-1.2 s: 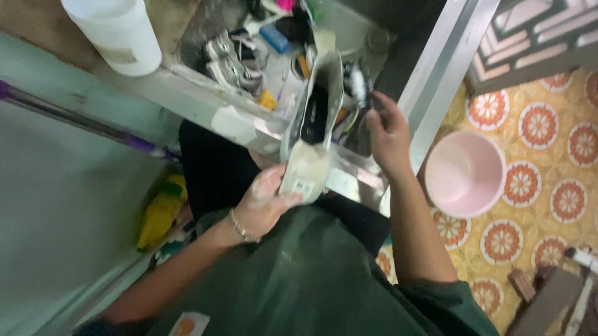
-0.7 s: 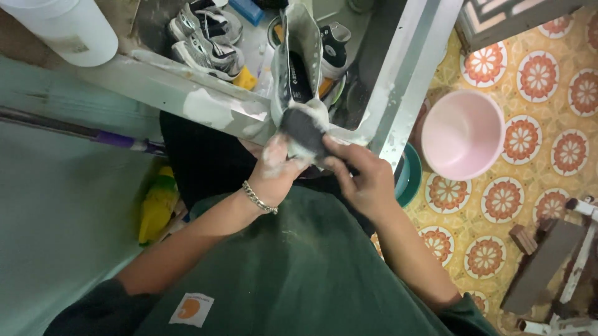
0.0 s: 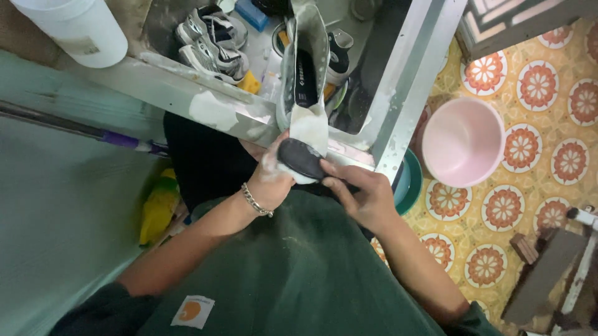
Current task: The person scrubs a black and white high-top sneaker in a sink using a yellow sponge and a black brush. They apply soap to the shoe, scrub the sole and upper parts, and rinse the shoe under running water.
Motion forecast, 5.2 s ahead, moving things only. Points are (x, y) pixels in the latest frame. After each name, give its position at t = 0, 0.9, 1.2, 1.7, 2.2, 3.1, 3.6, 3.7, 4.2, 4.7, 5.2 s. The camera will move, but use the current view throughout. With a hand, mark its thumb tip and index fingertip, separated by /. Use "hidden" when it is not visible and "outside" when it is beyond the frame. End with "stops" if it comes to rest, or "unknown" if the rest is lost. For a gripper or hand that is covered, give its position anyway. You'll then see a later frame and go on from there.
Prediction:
soapy black and white high-top sneaker: (305, 89) (303, 87) (306, 87) (309, 91) (313, 92) (308, 119) (270, 138) (273, 136) (284, 123) (282, 119) (276, 117)
black scrub brush: (310, 163) (312, 164) (318, 158) (323, 141) (299, 175) (349, 103) (278, 100) (274, 94) (326, 70) (312, 143) (302, 139)
left hand: (314, 160)/(314, 126) (282, 143)/(292, 129) (289, 145)/(292, 126) (296, 168)/(300, 141) (287, 179)/(296, 142) (266, 173)/(277, 152) (207, 143)/(216, 125) (203, 138)/(206, 118) (244, 109)/(282, 104) (261, 90)/(267, 99) (244, 96)/(247, 97)
right hand: (325, 174)/(326, 168) (331, 180)/(331, 168) (335, 177)/(334, 164) (334, 164)/(333, 153) (320, 181)/(322, 175) (353, 126)/(366, 102) (311, 116)/(305, 89) (315, 114)/(305, 93) (310, 125)/(319, 118) (334, 163)/(328, 145) (333, 159)/(323, 151)

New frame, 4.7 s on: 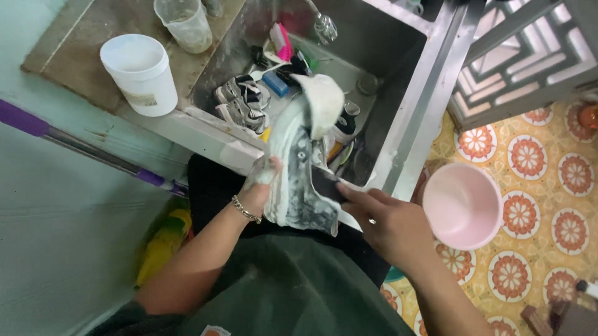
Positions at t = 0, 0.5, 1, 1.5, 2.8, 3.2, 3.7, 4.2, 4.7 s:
soapy black and white high-top sneaker: (301, 166) (290, 166) (302, 172) (283, 158) (309, 153) (307, 151) (291, 156) (297, 161) (293, 170)
black scrub brush: (331, 187) (322, 183) (341, 168) (323, 198) (333, 187) (329, 186) (323, 185) (331, 175) (317, 194)
left hand: (287, 142)/(288, 149) (264, 146)/(266, 147) (290, 159)/(283, 162) (272, 158)/(264, 155) (309, 154)/(286, 117) (303, 154)/(286, 125) (276, 151)/(272, 151) (276, 140)/(276, 140) (279, 147)/(290, 146)
right hand: (349, 206)/(344, 190) (348, 202)/(340, 195) (368, 195)/(359, 184) (346, 223)/(345, 215) (342, 190)/(340, 201) (338, 191)/(332, 196) (342, 201)/(340, 194) (349, 198)/(347, 188) (334, 207)/(332, 200)

